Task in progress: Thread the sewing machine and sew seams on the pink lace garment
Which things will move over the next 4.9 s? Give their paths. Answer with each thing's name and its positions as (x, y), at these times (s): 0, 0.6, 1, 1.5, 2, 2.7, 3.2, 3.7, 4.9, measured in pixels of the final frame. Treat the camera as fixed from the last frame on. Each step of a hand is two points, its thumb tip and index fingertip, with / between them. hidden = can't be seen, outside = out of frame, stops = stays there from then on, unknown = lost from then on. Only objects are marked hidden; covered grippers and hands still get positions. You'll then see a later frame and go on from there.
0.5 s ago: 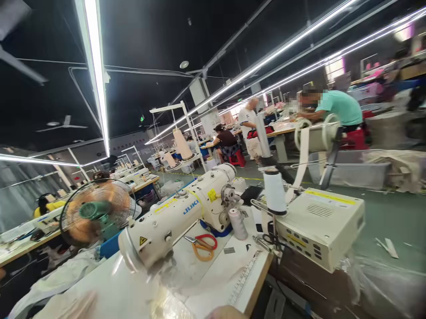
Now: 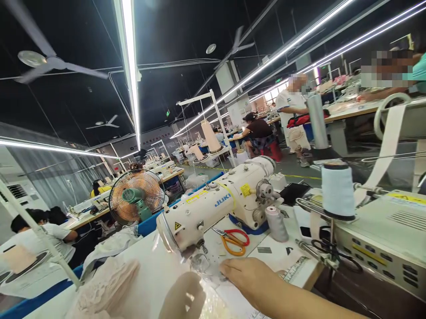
empty metal bobbin: hidden (204, 208) (210, 183) (210, 180) (211, 181) (213, 183) stops
left hand: (203, 282)/(203, 274) (211, 209)/(209, 211) (199, 182)/(199, 187) (206, 181)/(204, 183) (212, 184)/(211, 186) (207, 182)/(213, 181) (205, 191)/(207, 194) stops
right hand: (234, 281)/(219, 276) (211, 213)/(202, 209) (208, 182)/(207, 180) (209, 177)/(211, 177) (216, 169)/(216, 168) (212, 180)/(217, 183) (218, 183)/(222, 183) (212, 188)/(213, 185) unknown

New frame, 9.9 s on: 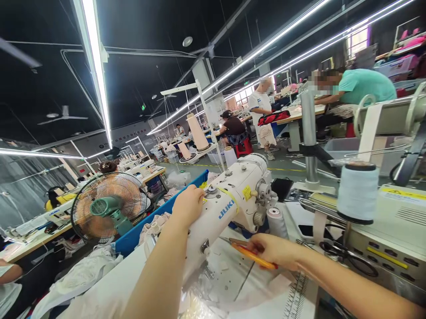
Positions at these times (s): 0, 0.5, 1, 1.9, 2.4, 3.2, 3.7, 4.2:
red and orange scissors: (250, 253) (251, 234) (266, 269) (244, 263) stops
left hand: (200, 196)/(205, 197) (198, 193)/(201, 195) (194, 187)/(197, 190) outside outside outside outside outside
right hand: (254, 269)/(253, 259) (239, 207)/(234, 239) (249, 274)/(260, 273) unknown

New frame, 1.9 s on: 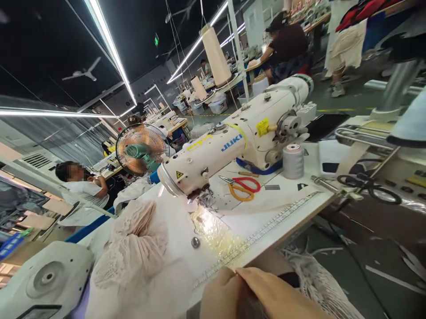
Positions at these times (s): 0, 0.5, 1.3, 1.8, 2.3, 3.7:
metal bobbin case: (195, 242) (195, 242) (229, 283) (235, 287) (239, 300) outside
bobbin wound with thread: hidden (245, 298) (243, 285) (238, 287) (241, 300) outside
left hand: (239, 290)/(248, 287) (243, 306)/(239, 296) (230, 291)/(226, 273) (241, 297)/(235, 279) (241, 303)/(240, 288) outside/(248, 307)

